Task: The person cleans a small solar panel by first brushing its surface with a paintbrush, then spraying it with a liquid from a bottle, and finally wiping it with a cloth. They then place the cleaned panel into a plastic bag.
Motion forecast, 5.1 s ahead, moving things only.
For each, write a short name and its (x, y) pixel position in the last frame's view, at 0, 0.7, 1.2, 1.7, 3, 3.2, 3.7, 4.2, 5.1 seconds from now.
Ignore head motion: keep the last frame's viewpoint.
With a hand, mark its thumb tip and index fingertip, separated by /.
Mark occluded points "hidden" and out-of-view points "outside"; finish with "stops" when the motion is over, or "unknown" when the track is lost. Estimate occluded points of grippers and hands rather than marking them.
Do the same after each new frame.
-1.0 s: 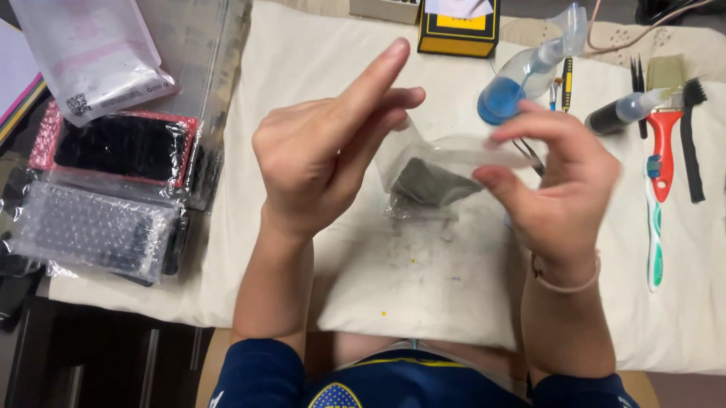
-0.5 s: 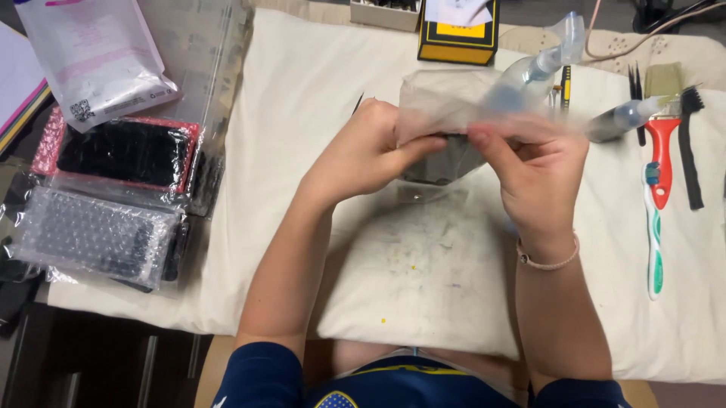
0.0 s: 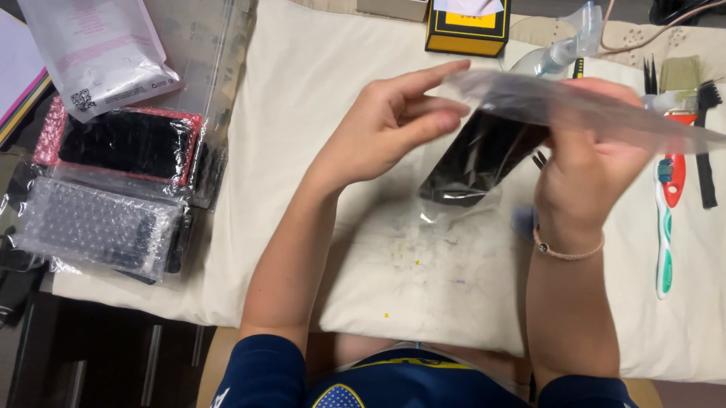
black panel wrapped in clear plastic bag: (482, 153) (519, 141) (485, 160) (460, 174) (452, 150) (456, 146) (484, 103) (481, 112) (389, 179)
left hand: (454, 120)/(469, 65) (472, 171)/(477, 107) (452, 115)/(471, 116) (452, 107)/(405, 24) (442, 145)/(450, 122) (420, 108)/(429, 98) (496, 157)/(459, 70) (457, 99)/(468, 69) (365, 149)/(366, 141)
right hand: (557, 88)/(575, 92) (587, 90)/(590, 91) (559, 97)/(548, 108) (493, 122)/(502, 83) (459, 149)/(461, 128) (470, 137)/(467, 115) (481, 124)/(492, 140) (475, 130)/(476, 112) (398, 154)/(390, 167)

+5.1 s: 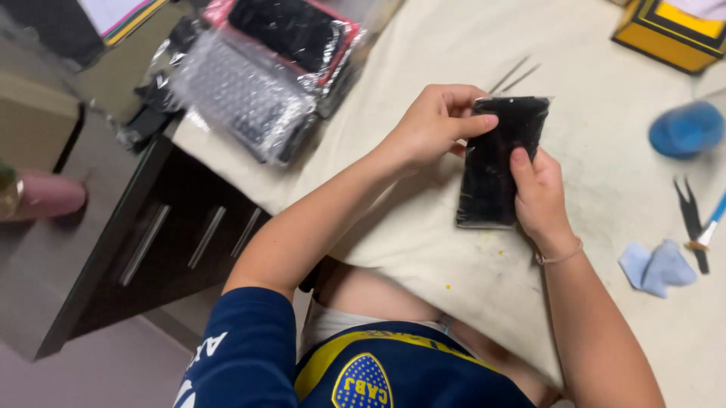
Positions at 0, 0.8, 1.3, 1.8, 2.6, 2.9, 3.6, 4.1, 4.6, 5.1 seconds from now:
black panel wrapped in clear plastic bag: (499, 162) (262, 37) hidden hidden (259, 31) stops
black panel with silver back: hidden hidden outside outside (580, 149) (581, 152) (557, 150) (597, 161) (612, 160) (554, 180)
clear plastic sleeve: hidden hidden outside outside (579, 138) (583, 148) (543, 153) (562, 163) (495, 176) (424, 47)
left hand: (496, 121)/(498, 114) (203, 34)/(183, 23) (147, 117)/(109, 96) (405, 130)/(398, 118) (531, 145)/(545, 115) (534, 150)/(540, 104) (502, 158)/(510, 150) (522, 152)/(527, 152) (507, 149)/(514, 121) (386, 44)/(360, 15)
right hand: (520, 139)/(503, 151) (470, 163)/(445, 171) (583, 126)/(592, 112) (701, 133)/outside (579, 164)/(575, 155) (560, 179)/(579, 173) (544, 179)/(548, 177) (628, 182)/(633, 161) (697, 165)/(692, 164) (563, 167)/(633, 130)

